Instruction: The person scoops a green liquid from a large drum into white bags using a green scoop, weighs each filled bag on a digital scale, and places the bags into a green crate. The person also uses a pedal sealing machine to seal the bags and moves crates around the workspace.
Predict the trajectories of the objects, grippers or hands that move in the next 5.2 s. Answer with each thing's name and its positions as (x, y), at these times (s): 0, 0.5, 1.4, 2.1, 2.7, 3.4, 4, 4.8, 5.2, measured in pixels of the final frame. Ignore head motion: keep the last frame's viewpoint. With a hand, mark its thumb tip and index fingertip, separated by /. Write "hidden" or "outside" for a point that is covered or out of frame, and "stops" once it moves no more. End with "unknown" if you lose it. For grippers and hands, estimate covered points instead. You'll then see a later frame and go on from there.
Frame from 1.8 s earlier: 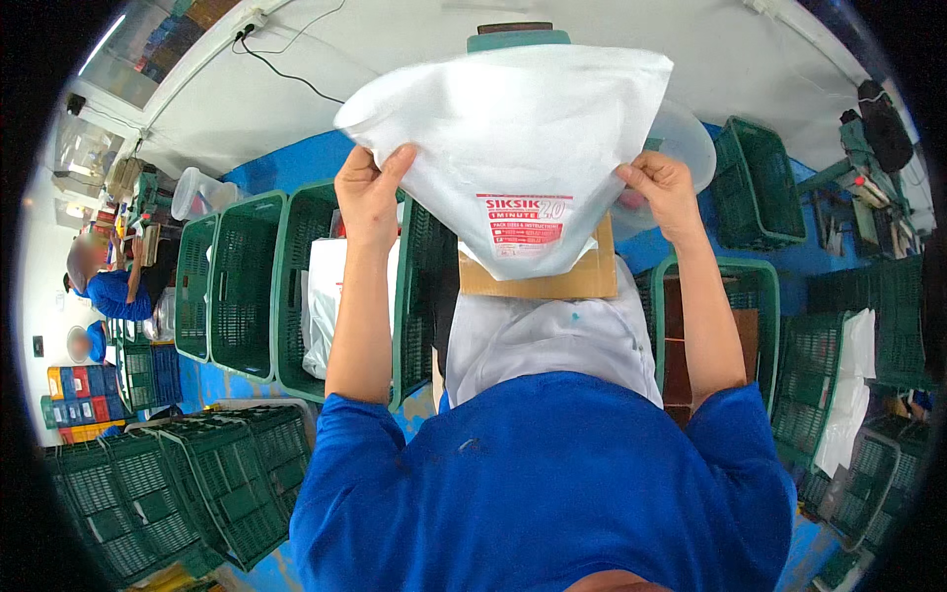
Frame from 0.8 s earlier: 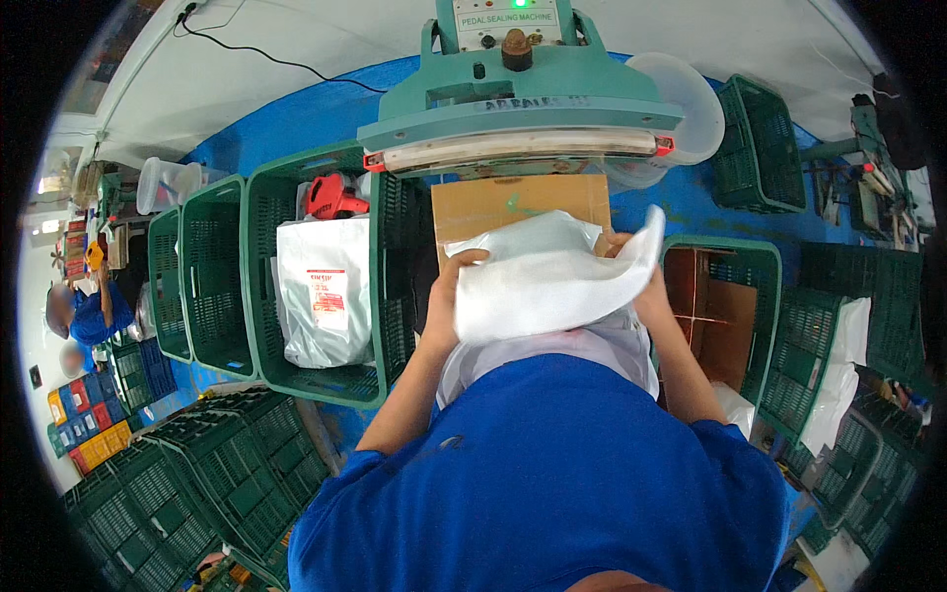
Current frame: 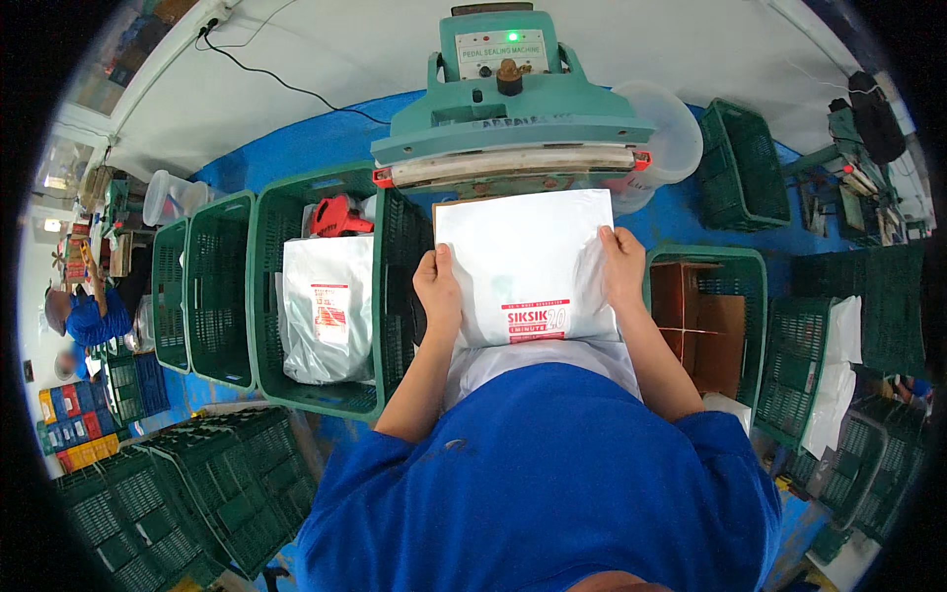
white SIKSIK pouch with red print: (525, 269) (520, 236) (505, 188) (502, 193) (500, 176) (506, 194) (511, 190) (525, 237) (521, 226)
red label gun: (339, 219) (339, 219) (339, 219) (313, 224) (515, 265) (313, 317) stops
left hand: (444, 248)/(452, 270) (430, 186)/(440, 205) (436, 194)/(415, 201) (324, 236)/(327, 228) (467, 293)/(461, 252) (336, 330)/(310, 342) (476, 216)/(457, 213) (459, 237)/(463, 241) (452, 206)/(448, 205)
right hand: (604, 233)/(606, 251) (599, 165)/(591, 174) (644, 156)/(655, 141) (526, 188)/(516, 158) (536, 151)/(524, 143) (539, 160)/(527, 149) (628, 164)/(619, 178) (598, 216)/(589, 224) (588, 197)/(581, 208)

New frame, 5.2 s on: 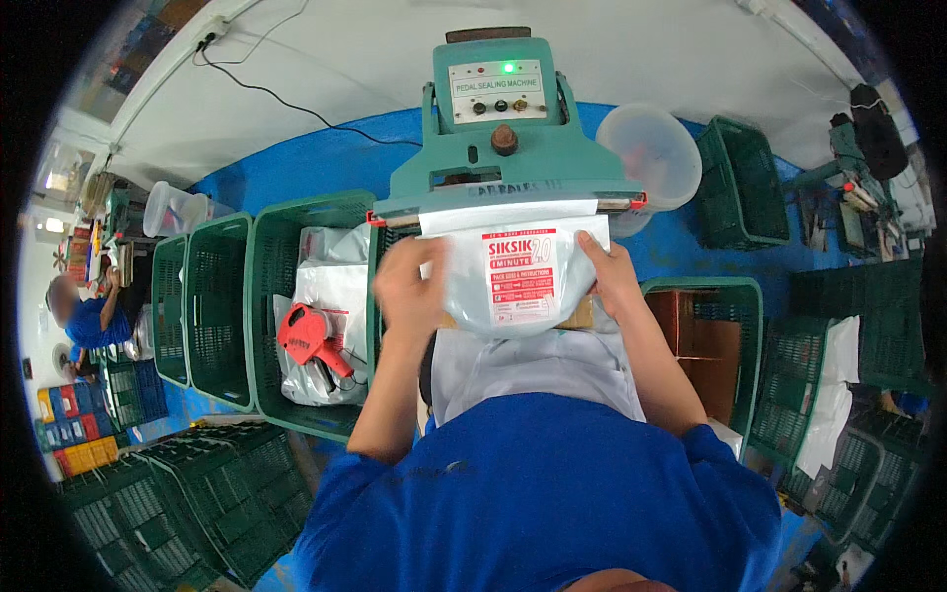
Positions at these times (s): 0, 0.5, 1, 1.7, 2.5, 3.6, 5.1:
white SIKSIK pouch with red print: (513, 266) (521, 242) (536, 229) (382, 169) hidden hidden hidden
white SIKSIK pouch with red print: (725, 438) (725, 438) hidden hidden (689, 460) (824, 447) (515, 193)
left hand: (443, 250)/(439, 248) (529, 221)/(504, 185) (447, 209)/(441, 199) (274, 282)/(278, 264) (472, 192)/(479, 187) (774, 422)/(817, 453) (405, 200)/(354, 172)
right hand: (582, 235)/(575, 242) (586, 232)/(579, 231) (596, 228)/(591, 224) (480, 197)/(460, 183) (697, 497)/(719, 495) unknown

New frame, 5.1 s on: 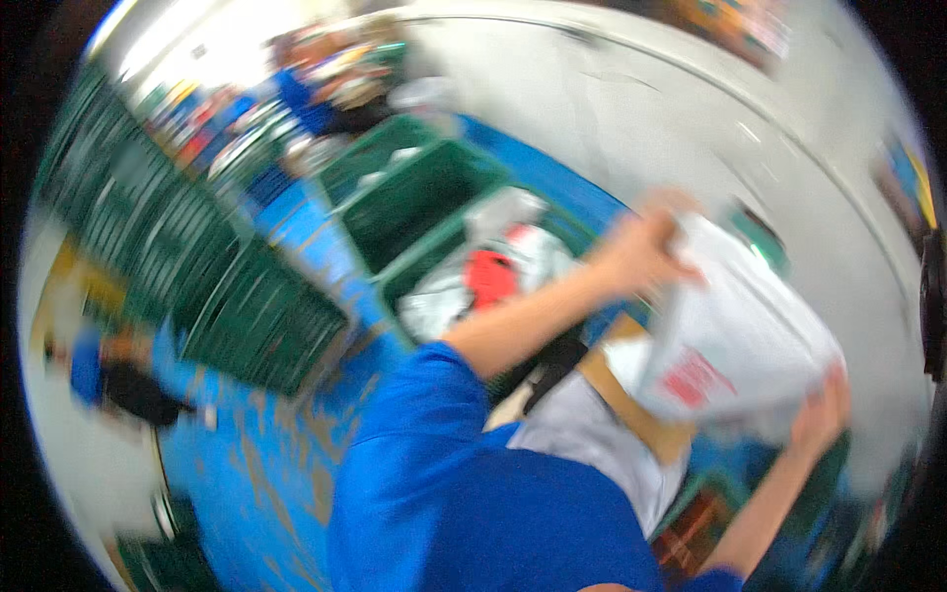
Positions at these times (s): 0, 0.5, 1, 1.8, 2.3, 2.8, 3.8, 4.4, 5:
white SIKSIK pouch with red print: (725, 329) (712, 333) (711, 320) (649, 404) (655, 388) (660, 382) (695, 345) (687, 349) (687, 335)
red label gun: (490, 278) (490, 278) (490, 278) (490, 278) (490, 278) (490, 278) (490, 278) (466, 270) (624, 358)
left hand: (697, 273)/(680, 232) (677, 311)/(680, 297) (657, 288)/(655, 292) (619, 342)/(608, 357) (634, 315)/(630, 327) (642, 298)/(637, 307) (658, 297)/(648, 293) (466, 301)/(462, 286) (591, 342)/(627, 319)
right hand: (834, 375)/(832, 361) (772, 364)/(769, 369) (763, 373)/(748, 385) (706, 433)/(694, 444) (723, 399)/(710, 406) (738, 384)/(728, 386) (753, 376)/(760, 372) (723, 343)/(722, 333) (721, 333)/(718, 324)

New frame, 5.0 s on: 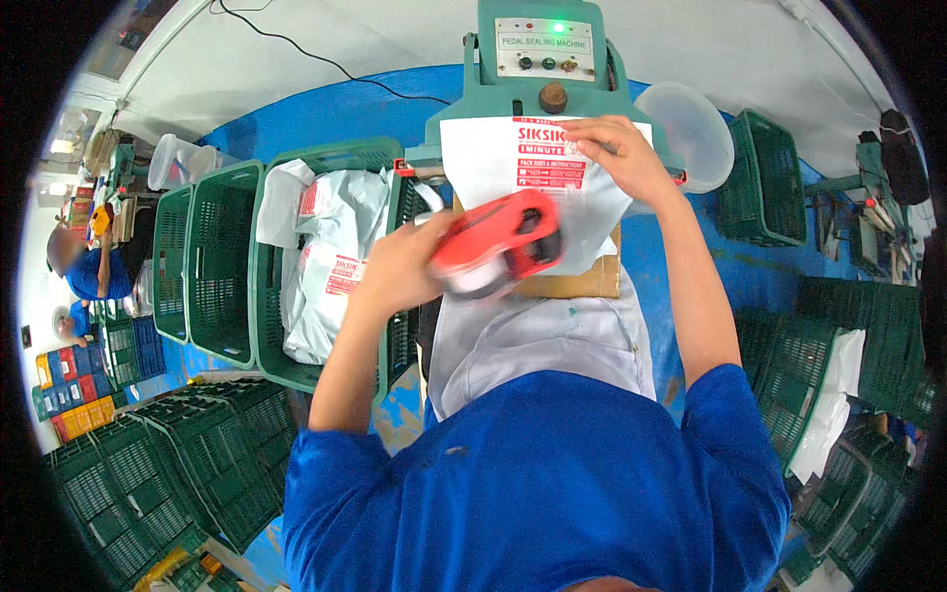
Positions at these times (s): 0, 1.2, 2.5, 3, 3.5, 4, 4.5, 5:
white SIKSIK pouch with red print: (540, 175) (517, 180) (500, 241) (493, 236) (458, 208) (446, 223) (324, 197) (174, 268)
red label gun: (493, 246) (306, 217) (280, 230) (280, 230) (280, 230) (280, 230) (280, 230) hidden
left hand: (442, 270)/(457, 217) (315, 192)/(338, 210) (421, 263)/(415, 254) (381, 245)/(386, 245) (551, 220)/(562, 188) (363, 190)/(352, 179) (224, 228)/(229, 226) (260, 474)/(264, 472)
right hand: (578, 145)/(568, 136) (559, 166)/(556, 161) (584, 207)/(603, 224) (557, 220)/(569, 228) (561, 217)/(560, 217) (516, 233)/(528, 232) (422, 250)/(429, 243) (174, 250)/(205, 233)

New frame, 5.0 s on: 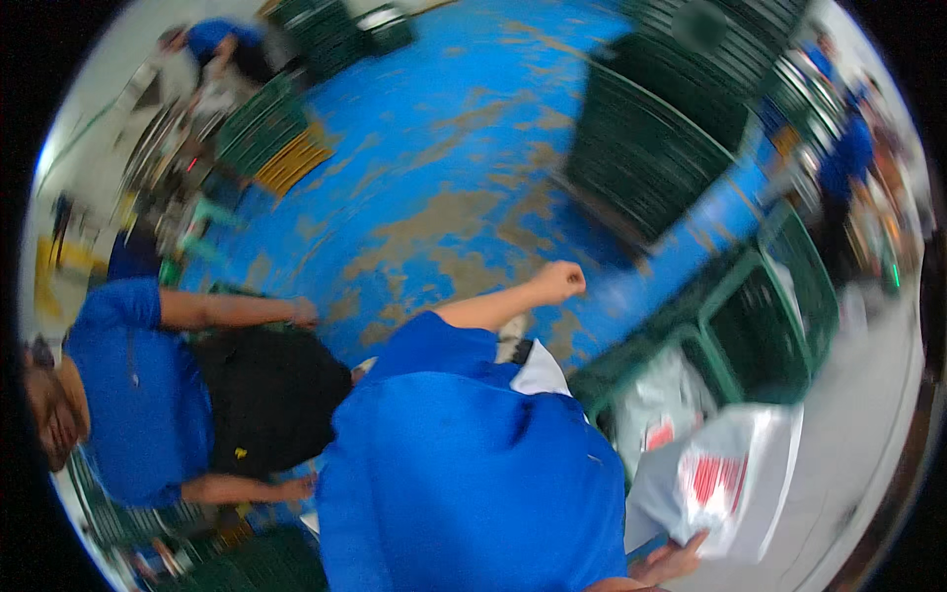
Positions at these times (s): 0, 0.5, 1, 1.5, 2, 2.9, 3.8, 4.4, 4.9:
stack of green crates with cardboard dividers: hidden (235, 366) (235, 366) (235, 366) (234, 340) (192, 283) (146, 313) (127, 330) (119, 323)
green divided crate stacked on a yellow crate: hidden (175, 401) (175, 401) (175, 401) (175, 401) (221, 413) (145, 386) (124, 389) (116, 384)
left hand: (583, 289)/(580, 285) (429, 298)/(427, 305) (339, 282)/(341, 290) (255, 424)/(262, 444) (272, 352)/(276, 364) (221, 471)/(227, 475) (156, 382)/(158, 390) (130, 388)/(134, 396) (122, 380)/(125, 385)
right hand: (700, 525)/(687, 526) (602, 288)/(613, 291) (479, 152)/(482, 147) (283, 216)/(288, 213) (240, 296)/(250, 286) (208, 256)/(207, 247) (149, 296)/(150, 289) (125, 319)/(129, 312) (118, 316)/(121, 311)

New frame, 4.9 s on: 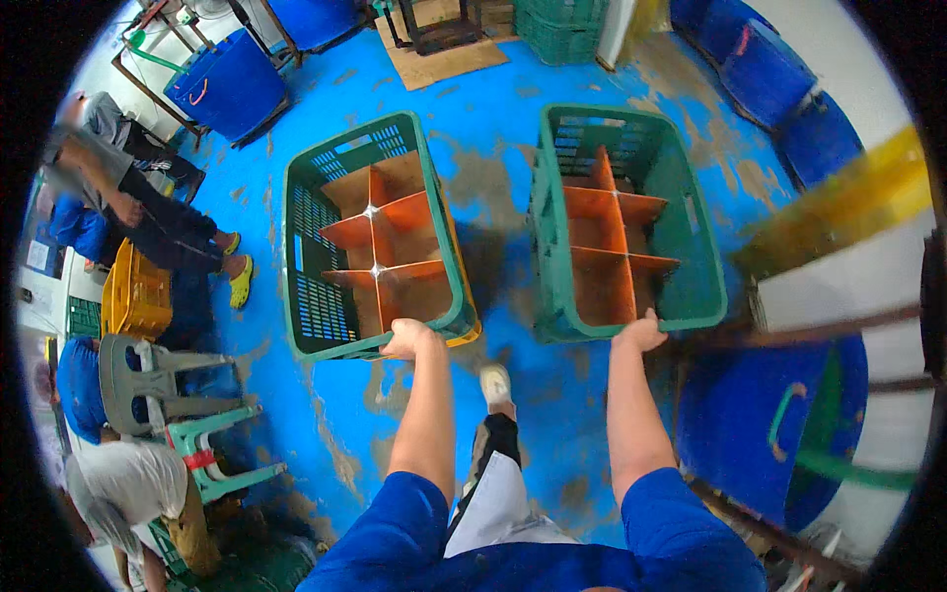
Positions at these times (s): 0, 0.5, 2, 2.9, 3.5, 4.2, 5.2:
stack of green crates with cardboard dividers: (624, 225) (621, 98) hidden hidden hidden hidden hidden
green divided crate stacked on a yellow crate: (374, 240) (367, 83) (369, 6) stops
left hand: (397, 330)/(384, 340) (385, 123)/(377, 142) (433, 34)/(434, 39) outside outside outside outside
right hand: (653, 309)/(662, 318) (628, 139)/(631, 152) outside outside outside outside outside

